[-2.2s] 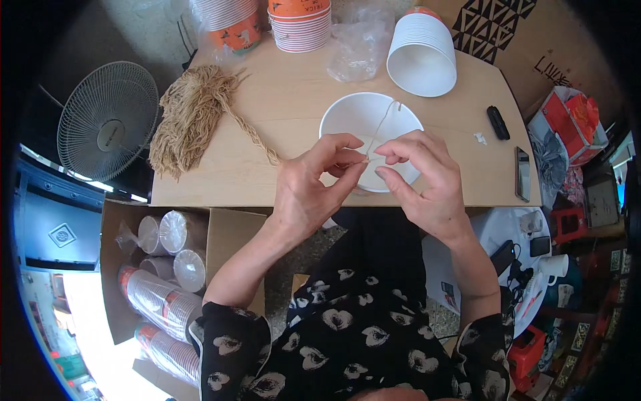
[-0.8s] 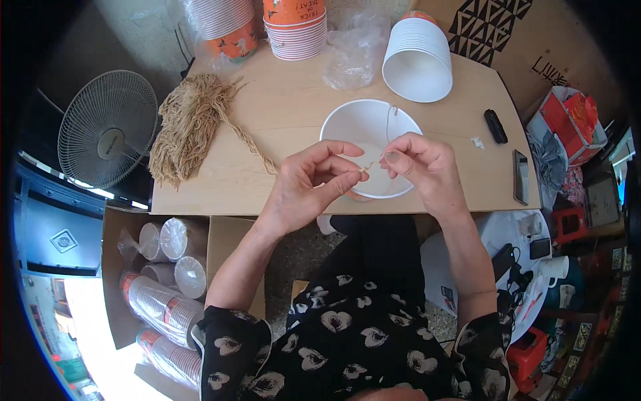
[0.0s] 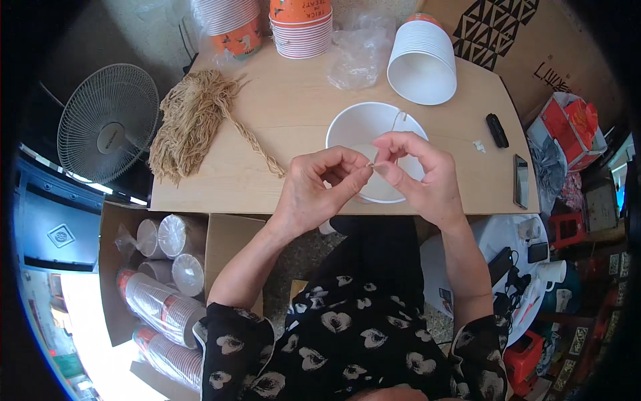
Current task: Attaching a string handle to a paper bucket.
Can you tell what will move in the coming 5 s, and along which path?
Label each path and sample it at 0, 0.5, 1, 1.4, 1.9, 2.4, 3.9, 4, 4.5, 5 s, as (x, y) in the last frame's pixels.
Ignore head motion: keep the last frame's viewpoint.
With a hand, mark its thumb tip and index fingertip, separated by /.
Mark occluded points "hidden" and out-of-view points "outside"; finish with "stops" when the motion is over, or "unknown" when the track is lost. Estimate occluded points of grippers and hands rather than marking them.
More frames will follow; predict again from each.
orange paper bucket: (377, 143) (378, 145) (378, 145) (379, 151) (385, 155) (390, 156) (301, 13) stops
piece of twine: (374, 162) (378, 169) (369, 166) (381, 168) (416, 151) (455, 179) hidden hidden hidden hidden
orange paper bucket: (422, 77) (422, 77) (422, 77) (422, 77) (422, 77) (422, 77) (422, 77) (422, 77) (419, 79) (416, 89)
left hand: (367, 173)/(367, 169) (366, 180)/(368, 174) (360, 176)/(362, 168) (369, 182)/(370, 171) (347, 181)/(349, 173) (350, 202)/(363, 190) (319, 75)/(320, 79) (334, 84)/(333, 86) (388, 73)/(381, 68) (373, 88)/(371, 74)
right hand: (381, 164)/(381, 152) (384, 157)/(384, 159) (381, 175)/(380, 168) (389, 166)/(388, 167) (431, 153)/(423, 151) (456, 187)/(461, 180) (329, 16)/outside (368, 46)/(376, 24) (441, 98)/(447, 103) (432, 136)/(458, 106)

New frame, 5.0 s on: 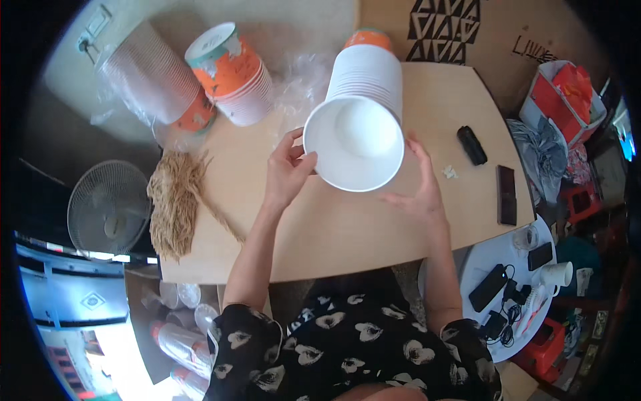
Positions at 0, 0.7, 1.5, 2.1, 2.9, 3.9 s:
orange paper bucket: (354, 143) (311, 216) (311, 231) (313, 232) (320, 184) (316, 185)
left hand: (311, 153)/(308, 135) (289, 213)/(290, 190) (286, 211)/(290, 206) (287, 215)/(291, 220) (243, 253)/(241, 252) (306, 331)/(308, 322)
right hand: (383, 186)/(409, 143) (349, 250)/(351, 203) (342, 255)/(350, 226) (346, 256)/(364, 220) (356, 220)/(369, 185) (327, 328)/(325, 323)

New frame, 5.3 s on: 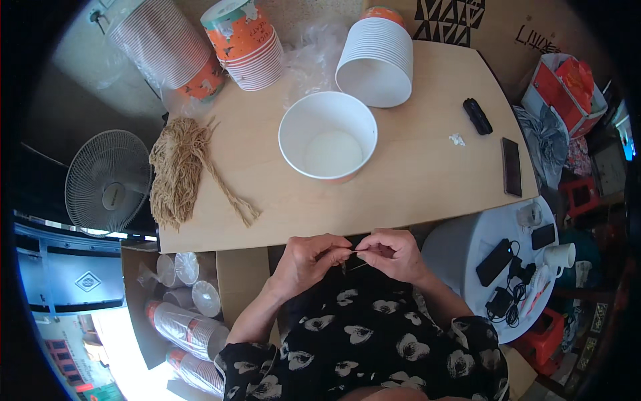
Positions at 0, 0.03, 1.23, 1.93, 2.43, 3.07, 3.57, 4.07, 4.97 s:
orange paper bucket: (327, 136) (327, 136) (313, 144) (310, 149) (311, 145) (311, 145) (309, 152) (298, 158) (301, 193)
piece of twine: (354, 252) (354, 249) (346, 160) (368, 196) (373, 216) (374, 214) (362, 175) (367, 169) (368, 169)
left hand: (347, 256)/(347, 245) (348, 253)/(348, 242) (285, 173)/(286, 163) (307, 196)/(314, 183) (341, 171)/(350, 154) (355, 165)/(357, 160) (341, 166)/(343, 164) (352, 190)/(357, 161) (365, 172)/(357, 182)
right hand: (361, 256)/(360, 252) (361, 253)/(361, 250) (349, 171)/(353, 169) (352, 174)/(354, 176) (362, 179)/(362, 180) (373, 174)/(371, 172) (368, 175)/(368, 165) (376, 168)/(374, 164) (371, 194)/(368, 185)

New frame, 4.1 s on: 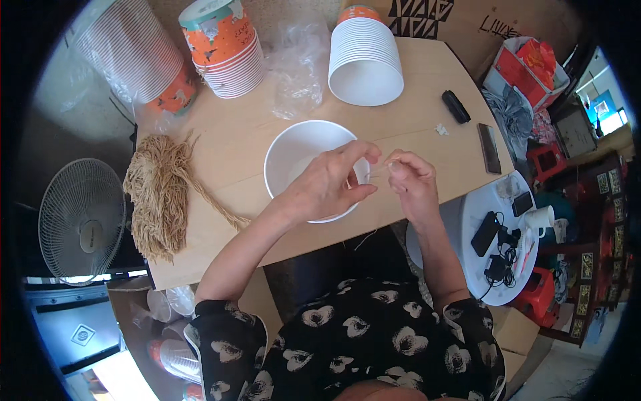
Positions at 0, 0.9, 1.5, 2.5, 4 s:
orange paper bucket: (311, 165) (325, 202) (292, 195) stops
left hand: (371, 191)/(373, 163) (387, 173)/(378, 183) (360, 179)/(360, 183) (356, 179)/(361, 177) (358, 176)/(357, 173)
right hand: (390, 167)/(386, 164) (392, 193)/(391, 186) (385, 171)/(384, 165) (384, 182)/(375, 174) (365, 178)/(364, 173)

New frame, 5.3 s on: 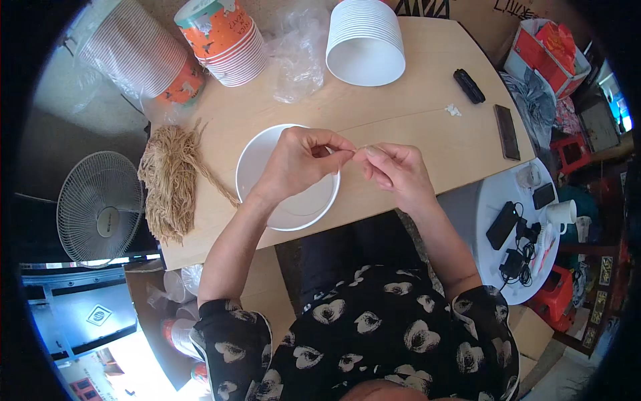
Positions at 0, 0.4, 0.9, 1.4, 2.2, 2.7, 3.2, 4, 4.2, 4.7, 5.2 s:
orange paper bucket: (286, 177) (288, 179) (289, 179) (290, 180) (291, 180) (296, 179) (260, 160) (252, 165) (252, 165) (253, 158) (259, 169)
piece of twine: (358, 151) (358, 155) (361, 159) (360, 158) (365, 151) (389, 167) (370, 200) (375, 271) (368, 262) (274, 289) (210, 260)
left hand: (346, 156)/(349, 152) (349, 158)/(352, 153) (350, 160)/(351, 157) (351, 159)/(352, 156) (356, 164)/(359, 157) (357, 179)/(360, 174) (301, 193)/(305, 164) (367, 284)/(364, 274) (349, 274)/(350, 266) (255, 302)/(257, 299) (210, 272)/(202, 269)
right hand: (370, 150)/(358, 160) (366, 145)/(356, 143) (364, 152)/(361, 149) (367, 150)/(361, 151) (373, 147)/(370, 145) (412, 165)/(412, 168) (444, 217)/(440, 219) (383, 267)/(383, 265) (387, 254)/(386, 253) (307, 117)/(297, 113) (263, 196)/(265, 194)

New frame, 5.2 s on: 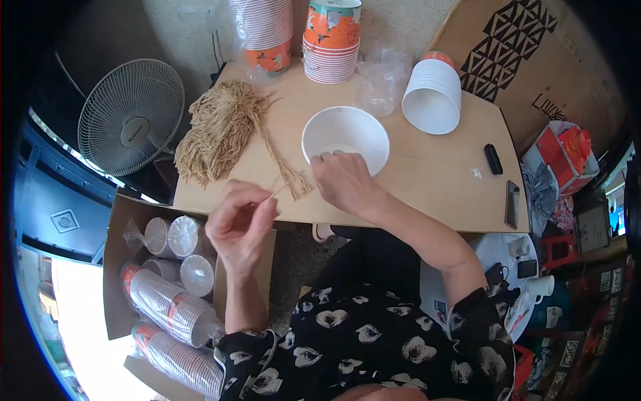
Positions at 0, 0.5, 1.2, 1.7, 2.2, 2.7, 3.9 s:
orange paper bucket: (346, 143) (356, 143) (361, 141) (358, 140) (356, 140) (351, 138) (384, 129)
piece of twine: (280, 189) (326, 155) (354, 140) (353, 141) (352, 142) (352, 143) (358, 158)
left hand: (271, 202)/(266, 195) (317, 164)/(316, 158) (348, 181)/(346, 177) (351, 178)/(347, 174) (350, 177)/(347, 173) (353, 175)/(350, 169) (358, 142)/(363, 133)
right hand: (322, 173)/(324, 172) (385, 181)/(382, 169) (394, 176)/(391, 170) (392, 178)/(390, 169) (390, 180)/(389, 171) (371, 159)/(360, 151) (367, 159)/(369, 155)

